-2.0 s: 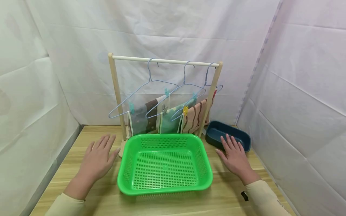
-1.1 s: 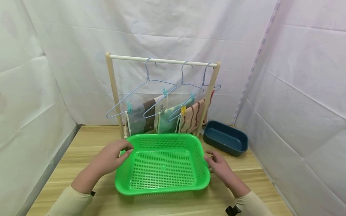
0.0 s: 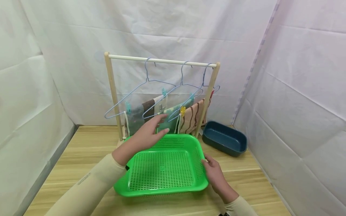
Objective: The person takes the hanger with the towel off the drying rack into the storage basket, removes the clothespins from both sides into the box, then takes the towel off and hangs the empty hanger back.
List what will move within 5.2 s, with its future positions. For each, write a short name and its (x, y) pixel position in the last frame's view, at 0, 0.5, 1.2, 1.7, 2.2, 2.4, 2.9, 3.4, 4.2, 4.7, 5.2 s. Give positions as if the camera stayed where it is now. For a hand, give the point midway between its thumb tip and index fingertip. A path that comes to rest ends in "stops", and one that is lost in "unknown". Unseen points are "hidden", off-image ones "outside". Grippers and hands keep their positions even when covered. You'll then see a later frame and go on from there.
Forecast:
blue wire hanger: (203, 86) (203, 86) (203, 86) (202, 86) (203, 86) (203, 87) (202, 85) (197, 77) (194, 74) (191, 72) (187, 74)
beige towel with brown stripes: (191, 118) (191, 118) (192, 118) (191, 119) (189, 119) (189, 119) (188, 119) (185, 115) (184, 113) (183, 112) (179, 114)
red clothespin: (212, 94) (212, 94) (212, 93) (212, 96) (212, 97) (212, 98) (212, 96) (211, 93) (208, 87) (206, 84) (203, 88)
yellow clothespin: (183, 111) (183, 111) (185, 112) (184, 111) (182, 110) (182, 110) (181, 108) (176, 104) (172, 102) (170, 101) (165, 104)
left hand: (168, 122) (180, 107) (184, 106) (182, 105) (181, 104) (181, 103) (180, 101) (174, 96) (169, 94) (167, 93) (161, 95)

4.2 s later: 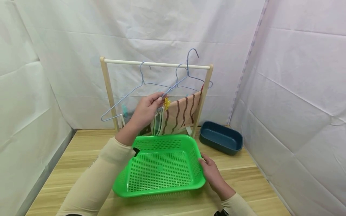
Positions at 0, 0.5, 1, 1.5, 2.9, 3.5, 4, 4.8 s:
blue wire hanger: (188, 76) (184, 74) (181, 76) (174, 74) (171, 102) (169, 118) (169, 126) (169, 131)
beige towel with brown stripes: (180, 114) (179, 113) (175, 115) (169, 118) (164, 141) (165, 153) (166, 160) (166, 164)
red clothespin: (202, 88) (200, 85) (197, 89) (194, 88) (196, 118) (195, 131) (194, 140) (193, 145)
yellow clothespin: (167, 103) (166, 102) (161, 105) (151, 106) (138, 128) (139, 141) (140, 148) (141, 152)
left hand: (164, 95) (162, 94) (156, 97) (146, 98) (131, 122) (133, 135) (135, 142) (136, 147)

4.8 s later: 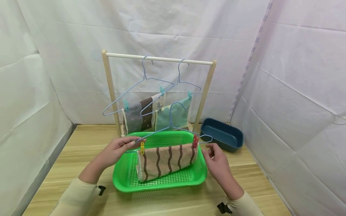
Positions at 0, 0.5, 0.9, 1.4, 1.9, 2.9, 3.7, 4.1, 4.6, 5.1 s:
red clothespin: (195, 141) (196, 140) (196, 141) (196, 142) (195, 142) (194, 142) (195, 142) (196, 140) (207, 133) (217, 124)
right hand: (204, 149) (198, 142) (194, 141) (193, 143) (192, 145) (193, 145) (196, 143) (198, 140) (208, 130) (215, 123)

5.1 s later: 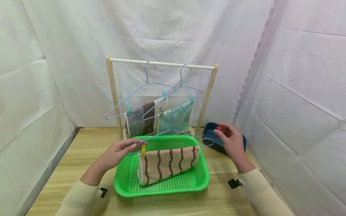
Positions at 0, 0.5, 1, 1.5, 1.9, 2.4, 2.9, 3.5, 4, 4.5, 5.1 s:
red clothespin: (219, 129) (218, 122) (215, 121) (214, 122) (211, 125) hidden hidden hidden (210, 138) stops
right hand: (217, 128) (216, 123) (214, 123) (213, 125) (212, 129) (211, 135) (211, 138) (211, 138) (210, 125) (194, 133) (151, 149)

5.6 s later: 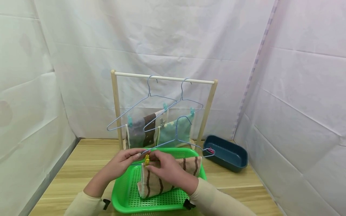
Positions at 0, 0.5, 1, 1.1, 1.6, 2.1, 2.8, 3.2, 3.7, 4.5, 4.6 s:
yellow clothespin: (147, 160) (147, 161) (148, 162) (148, 162) (148, 163) (148, 162) (148, 162) (152, 155) (163, 152) (181, 148) (184, 146)
right hand: (145, 164) (143, 166) (142, 166) (142, 167) (143, 168) (143, 166) (144, 161) (148, 157) (159, 156) (177, 152) (180, 150)

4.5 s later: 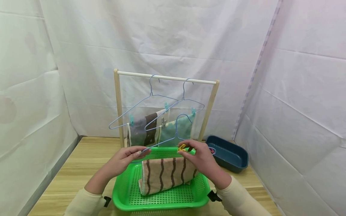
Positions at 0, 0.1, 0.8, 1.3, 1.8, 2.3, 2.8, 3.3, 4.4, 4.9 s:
yellow clothespin: (182, 148) (184, 146) (214, 130) (217, 134) (218, 137) (216, 142) (217, 147) (218, 152) stops
right hand: (178, 151) (181, 149) (211, 127) (214, 132) (216, 138) (216, 146) (217, 150) (217, 151) (212, 137) (197, 145)

